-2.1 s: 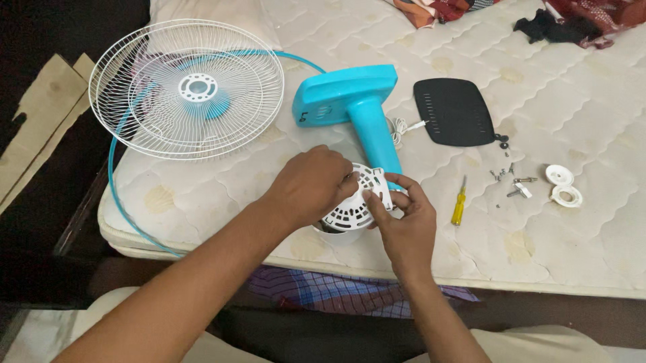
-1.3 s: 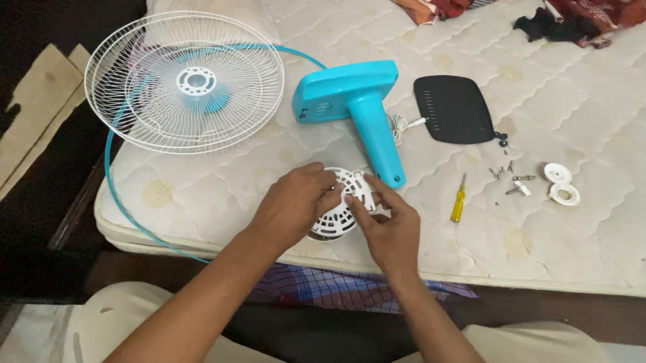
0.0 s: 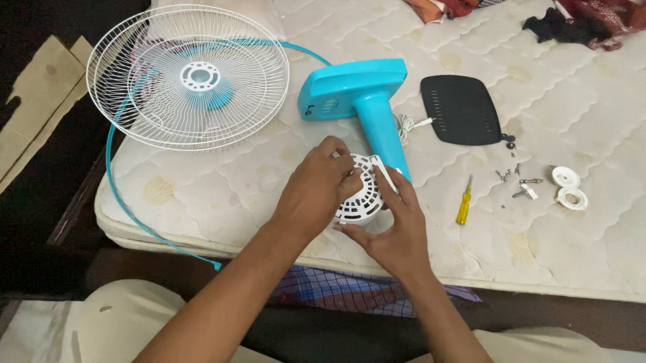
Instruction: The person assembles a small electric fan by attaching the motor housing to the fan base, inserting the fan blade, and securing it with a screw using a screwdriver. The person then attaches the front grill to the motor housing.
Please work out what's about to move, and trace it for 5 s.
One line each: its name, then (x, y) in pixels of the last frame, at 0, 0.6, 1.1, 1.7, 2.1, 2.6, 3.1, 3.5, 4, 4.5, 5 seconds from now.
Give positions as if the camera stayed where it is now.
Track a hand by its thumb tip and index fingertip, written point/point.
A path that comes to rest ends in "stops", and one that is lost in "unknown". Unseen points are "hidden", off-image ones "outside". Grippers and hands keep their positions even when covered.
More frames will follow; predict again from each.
white fan motor housing: (359, 192) (367, 198) (365, 195) (356, 195) (353, 196) (345, 191) (356, 191) (354, 193) stops
left hand: (358, 180)/(350, 175) (366, 184)/(351, 180) (360, 179)/(351, 178) (352, 177)/(344, 175) (351, 179)/(344, 178) (309, 172)/(310, 168) (342, 192)/(334, 180) (341, 195)/(335, 183) (331, 194)/(331, 186) stops
right hand: (337, 228)/(374, 168) (343, 221)/(370, 174) (344, 229)/(366, 176) (338, 233)/(358, 179) (337, 232)/(358, 179) (337, 228)/(357, 180) (347, 225)/(371, 179) (345, 231)/(368, 183) (343, 232)/(363, 185) (343, 232)/(366, 187) (354, 232)/(367, 187)

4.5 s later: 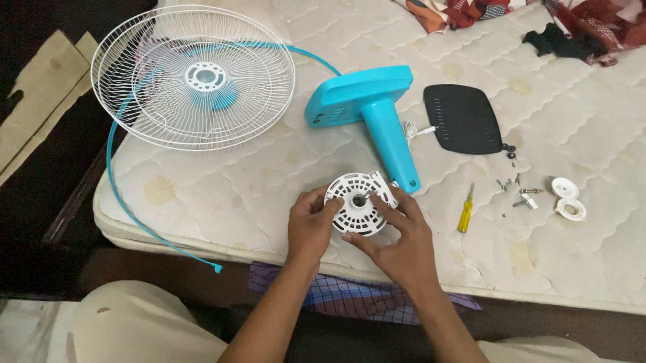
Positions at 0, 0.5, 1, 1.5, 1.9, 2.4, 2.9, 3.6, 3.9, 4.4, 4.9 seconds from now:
white fan motor housing: (358, 204) (359, 203) (356, 203) (356, 203) (353, 214) (355, 219) (360, 223) (356, 227) (358, 228) (360, 231) (359, 234)
left hand: (339, 201)/(335, 189) (340, 203)/(335, 189) (332, 201)/(329, 194) (331, 198)/(325, 184) (355, 189)/(355, 184) (355, 194)/(355, 194) (358, 198)/(357, 197) (370, 199)/(362, 198) stops
right hand: (349, 239)/(372, 195) (359, 240)/(373, 195) (361, 232)/(384, 197) (364, 234)/(388, 196) (376, 223)/(387, 199) (381, 216)/(387, 202) (383, 220)/(385, 207) (381, 223)/(382, 208) (382, 224)/(382, 210) (378, 225)/(375, 211) (380, 226)/(374, 212)

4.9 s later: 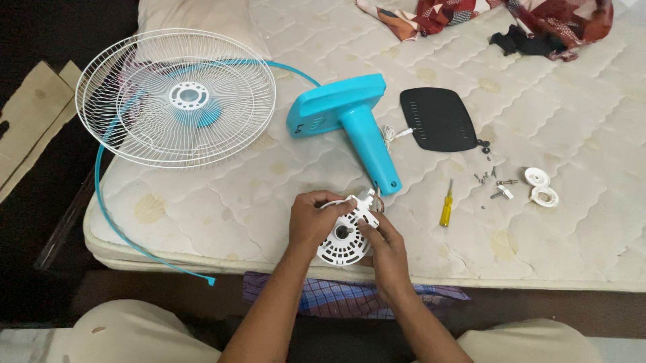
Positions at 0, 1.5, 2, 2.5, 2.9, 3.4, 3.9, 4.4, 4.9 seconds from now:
white fan motor housing: (344, 233) (339, 232) (331, 222) (331, 222) (331, 223) (343, 216) (343, 211) (341, 211) (332, 208)
left hand: (353, 202)/(348, 203) (354, 202)/(338, 212) (342, 194)/(332, 202) (342, 193)/(332, 202) (323, 182)/(330, 198) (308, 208)/(315, 197) (317, 220)/(315, 201) (313, 201)/(317, 188) (349, 236)/(309, 186)
right hand: (363, 224)/(357, 212) (364, 220)/(356, 209) (358, 224)/(357, 209) (359, 221)/(357, 212) (358, 217)/(355, 210) (374, 208)/(365, 207) (375, 204)/(357, 210) (370, 216)/(354, 217) (363, 213)/(350, 215)

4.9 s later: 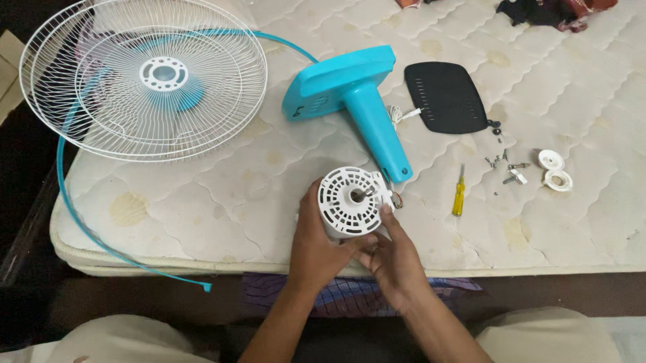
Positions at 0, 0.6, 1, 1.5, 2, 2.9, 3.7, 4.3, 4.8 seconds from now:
white fan motor housing: (351, 204) (348, 201) (347, 201) (346, 201) (340, 201) (349, 198) (348, 190) (354, 199) (345, 205)
left hand: (376, 238)/(324, 179) (371, 233)/(315, 190) (370, 233)/(325, 185) (370, 233)/(301, 201) (367, 231)/(311, 208) (370, 213)/(345, 179) (366, 202)/(341, 171) (366, 207)/(348, 183) (356, 204)/(353, 202)
right hand: (387, 209)/(367, 208) (390, 204)/(364, 211) (385, 205)/(371, 212) (387, 206)/(373, 212) (374, 211)/(367, 215) (381, 211)/(376, 219) (502, 168)/(508, 159) (500, 156)/(501, 155) (386, 196)/(381, 189)

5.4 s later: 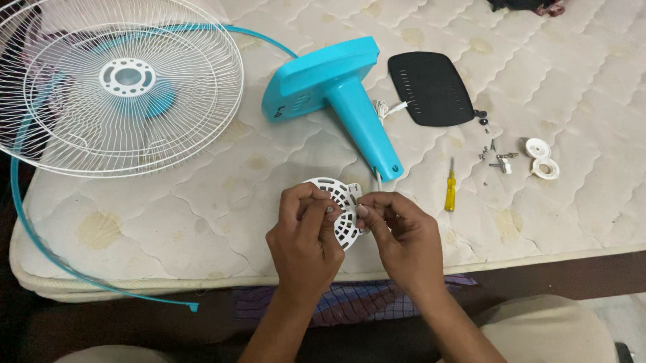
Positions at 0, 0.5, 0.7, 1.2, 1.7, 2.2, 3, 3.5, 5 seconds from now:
white fan motor housing: (329, 213) (326, 215) (329, 215) (332, 222) (322, 210) (332, 223) (344, 219) (344, 216) (338, 214)
small metal screw: (355, 207) (354, 204) (356, 206) (354, 205) (360, 210) (365, 214) (371, 206) (370, 203) (357, 207)
left hand: (333, 206)/(331, 209) (331, 197)/(330, 197) (337, 215)/(338, 200) (344, 219)/(341, 213) (322, 194)/(315, 189) (345, 210)/(343, 208) (354, 216)/(351, 207) (348, 207)/(345, 205) (338, 204)/(343, 199)
right hand: (362, 211)/(359, 199) (361, 209)/(357, 201) (362, 210)/(360, 201) (363, 209)/(361, 199) (379, 206)/(373, 201) (372, 215)/(368, 206) (375, 208)/(372, 202) (374, 208)/(373, 202) (363, 216)/(360, 207)

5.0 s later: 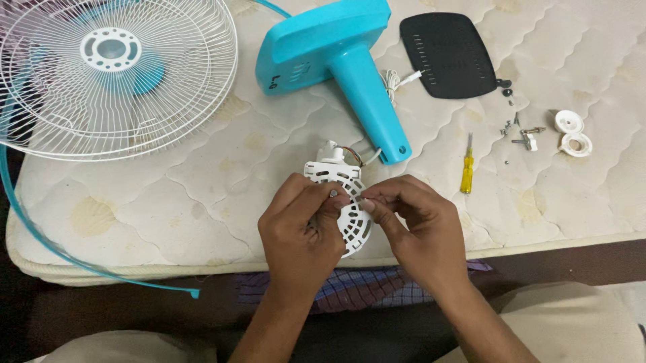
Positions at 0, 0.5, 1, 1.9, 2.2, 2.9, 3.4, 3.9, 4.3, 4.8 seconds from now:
yellow screwdriver: (467, 168) (467, 168) (467, 168) (467, 168) (467, 168) (467, 168) (467, 168) (468, 165) (438, 167) (420, 164)
small metal screw: (359, 199) (356, 200) (352, 206) hidden hidden hidden hidden (353, 233) stops
left hand: (337, 195)/(342, 189) (341, 195)/(343, 191) (340, 193)/(340, 190) (349, 214)/(352, 215) (358, 216)/(356, 215) (357, 216)/(356, 216) (349, 218)/(353, 216) (348, 212)/(347, 214) (340, 212)/(346, 210) (331, 199)/(336, 193)
right hand: (366, 207)/(363, 197) (365, 208)/(361, 198) (364, 213)/(357, 200) (377, 229)/(363, 220) (373, 230)/(367, 221) (373, 237)/(367, 220) (369, 232)/(365, 221) (449, 188)/(463, 161) (422, 194)/(435, 160) (398, 193)/(414, 155)

